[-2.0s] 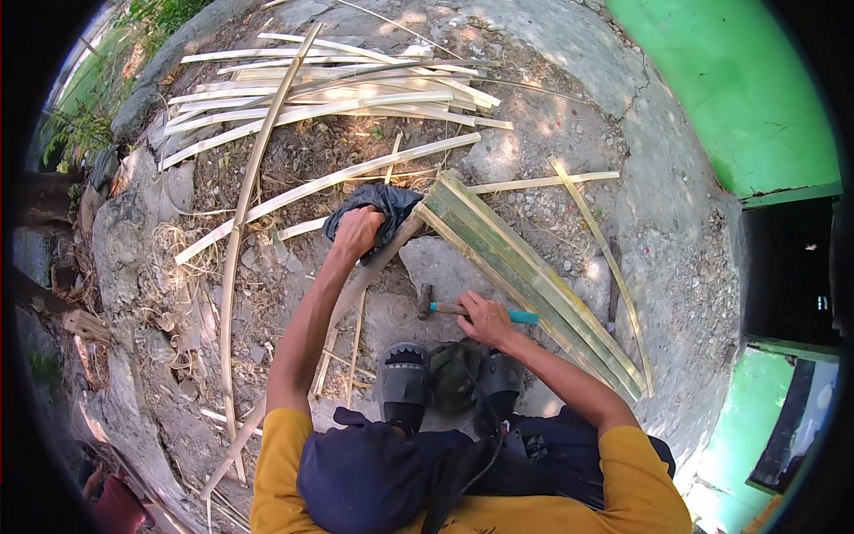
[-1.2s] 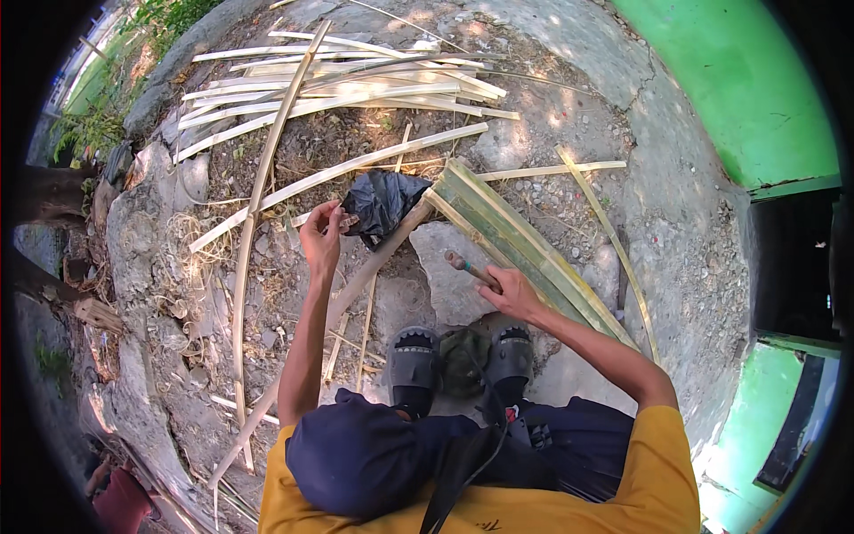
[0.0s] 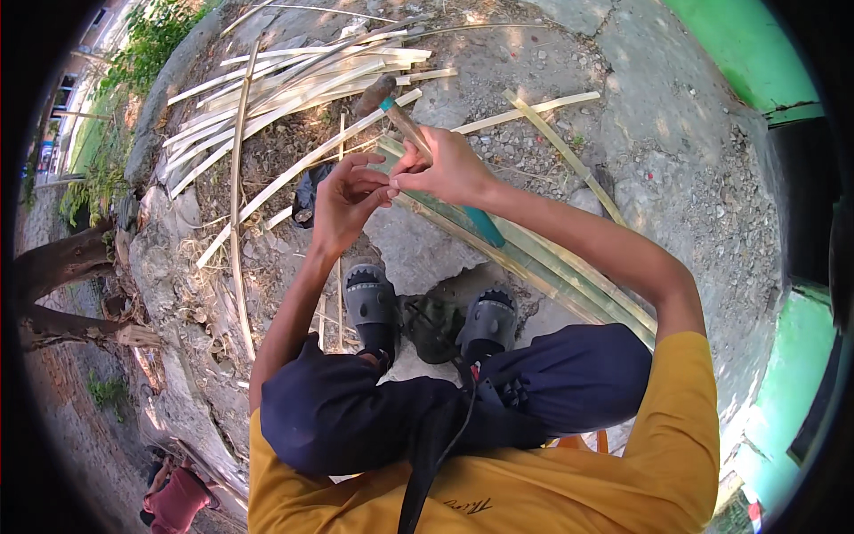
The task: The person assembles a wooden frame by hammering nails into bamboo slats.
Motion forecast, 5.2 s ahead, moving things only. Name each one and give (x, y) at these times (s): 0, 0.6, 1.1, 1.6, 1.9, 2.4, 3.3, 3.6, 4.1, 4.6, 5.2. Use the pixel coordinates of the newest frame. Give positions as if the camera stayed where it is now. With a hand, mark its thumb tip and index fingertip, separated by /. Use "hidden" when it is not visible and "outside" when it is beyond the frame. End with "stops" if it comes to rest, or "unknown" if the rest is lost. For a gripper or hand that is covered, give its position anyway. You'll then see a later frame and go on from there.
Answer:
claw hammer with teal handle: (422, 147) (410, 188) (409, 194) (406, 172) (394, 168) (393, 168) stops
small metal nail: (391, 187) (391, 208) (383, 211) (371, 183) stops
left hand: (393, 185)/(383, 155) (389, 211)/(385, 197) (380, 212)/(374, 196) (367, 188)/(354, 172) (372, 187)/(362, 173) stops
right hand: (400, 176)/(416, 155) (397, 209)/(408, 197) (390, 209)/(406, 202) (380, 181)/(397, 177) (371, 179)/(387, 172) (373, 178)/(386, 171) (372, 175)/(380, 166) stops

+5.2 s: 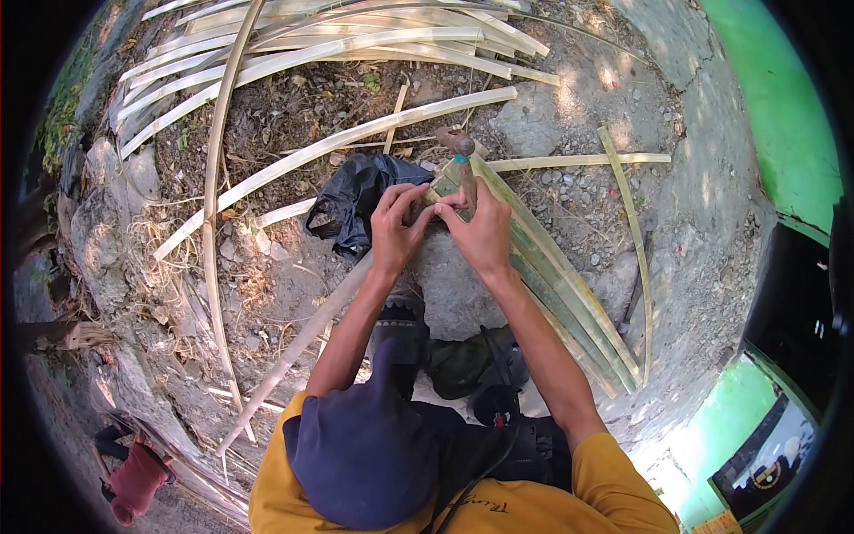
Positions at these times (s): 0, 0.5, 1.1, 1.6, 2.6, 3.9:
claw hammer with teal handle: (468, 191) (467, 189) (466, 187) (463, 184) (476, 224) (502, 228)
right hand: (443, 201)/(457, 187) (442, 200)/(457, 191) (440, 197)/(455, 187) (436, 198)/(451, 185) (466, 222)/(469, 221) (496, 227)/(495, 223)

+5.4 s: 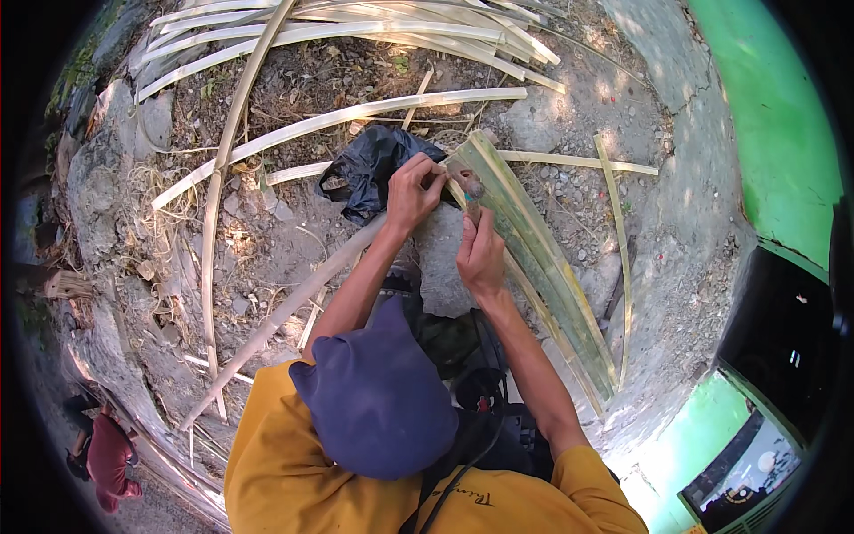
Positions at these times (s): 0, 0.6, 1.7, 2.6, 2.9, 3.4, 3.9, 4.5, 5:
claw hammer with teal handle: (475, 218) (468, 210) (527, 226) stops
right hand: (467, 212)/(471, 207) (464, 211)/(468, 210) (490, 250)/(531, 221) (499, 244)/(534, 218) (507, 235)/(531, 215) (509, 247)/(533, 223) (505, 252)/(532, 223) (465, 211)/(486, 199) (466, 207)/(489, 202)

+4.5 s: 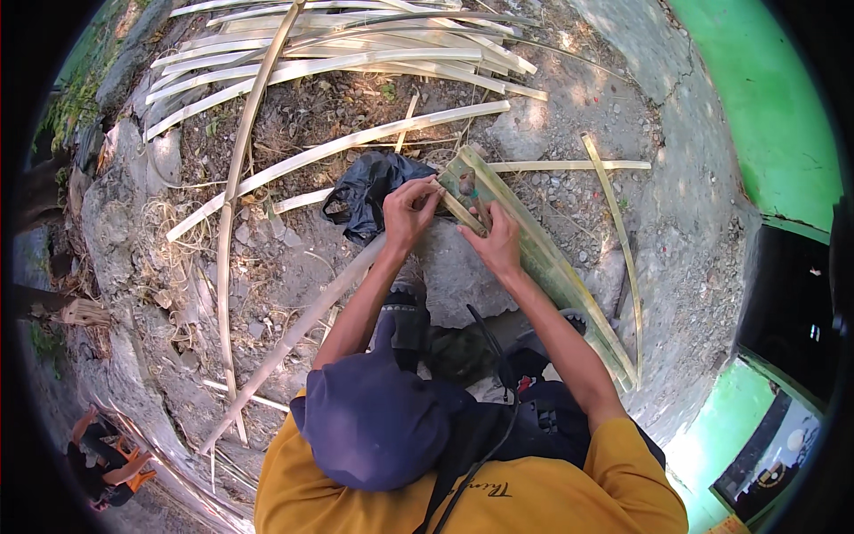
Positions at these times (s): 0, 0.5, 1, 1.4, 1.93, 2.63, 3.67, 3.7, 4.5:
claw hammer with teal handle: (484, 220) (484, 220) (488, 207) (472, 185) (475, 186) (479, 188) (475, 186) (475, 186) (487, 187)
right hand: (461, 225)/(480, 211) (463, 221)/(484, 213) (463, 213)/(485, 208) (444, 188)/(468, 184) (448, 185)/(465, 181) (451, 184)/(468, 181) (449, 185)/(466, 181) (449, 185)/(466, 181) (458, 183)/(476, 182)

